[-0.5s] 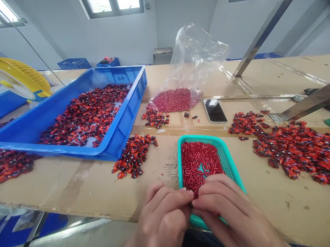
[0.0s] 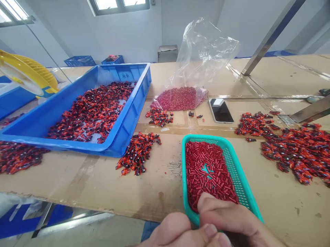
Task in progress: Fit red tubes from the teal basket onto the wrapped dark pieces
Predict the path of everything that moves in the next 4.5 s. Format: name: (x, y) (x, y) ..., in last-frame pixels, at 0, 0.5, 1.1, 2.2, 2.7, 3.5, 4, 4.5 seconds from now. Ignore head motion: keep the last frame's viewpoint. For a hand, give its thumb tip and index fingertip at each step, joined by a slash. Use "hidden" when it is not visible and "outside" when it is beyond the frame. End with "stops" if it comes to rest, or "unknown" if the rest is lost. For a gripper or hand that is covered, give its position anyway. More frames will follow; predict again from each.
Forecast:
dark piece in red-orange wrapper: (257, 167) (280, 160) hidden hidden hidden hidden hidden hidden
dark piece in red-orange wrapper: hidden hidden hidden hidden hidden (184, 159) (198, 191) hidden

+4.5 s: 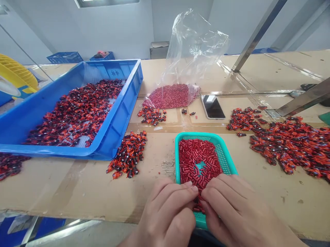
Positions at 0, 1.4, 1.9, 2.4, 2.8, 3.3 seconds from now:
dark piece in red-orange wrapper: hidden (222, 236) (236, 195) (245, 168) (250, 153) (250, 153)
left hand: (186, 206)/(195, 213) outside/(214, 228) (170, 157)/(170, 154) (143, 141)/(149, 142) (150, 141)/(149, 144) (173, 172)/(168, 167)
right hand: (204, 196)/(208, 210) (209, 241)/(201, 224) unknown

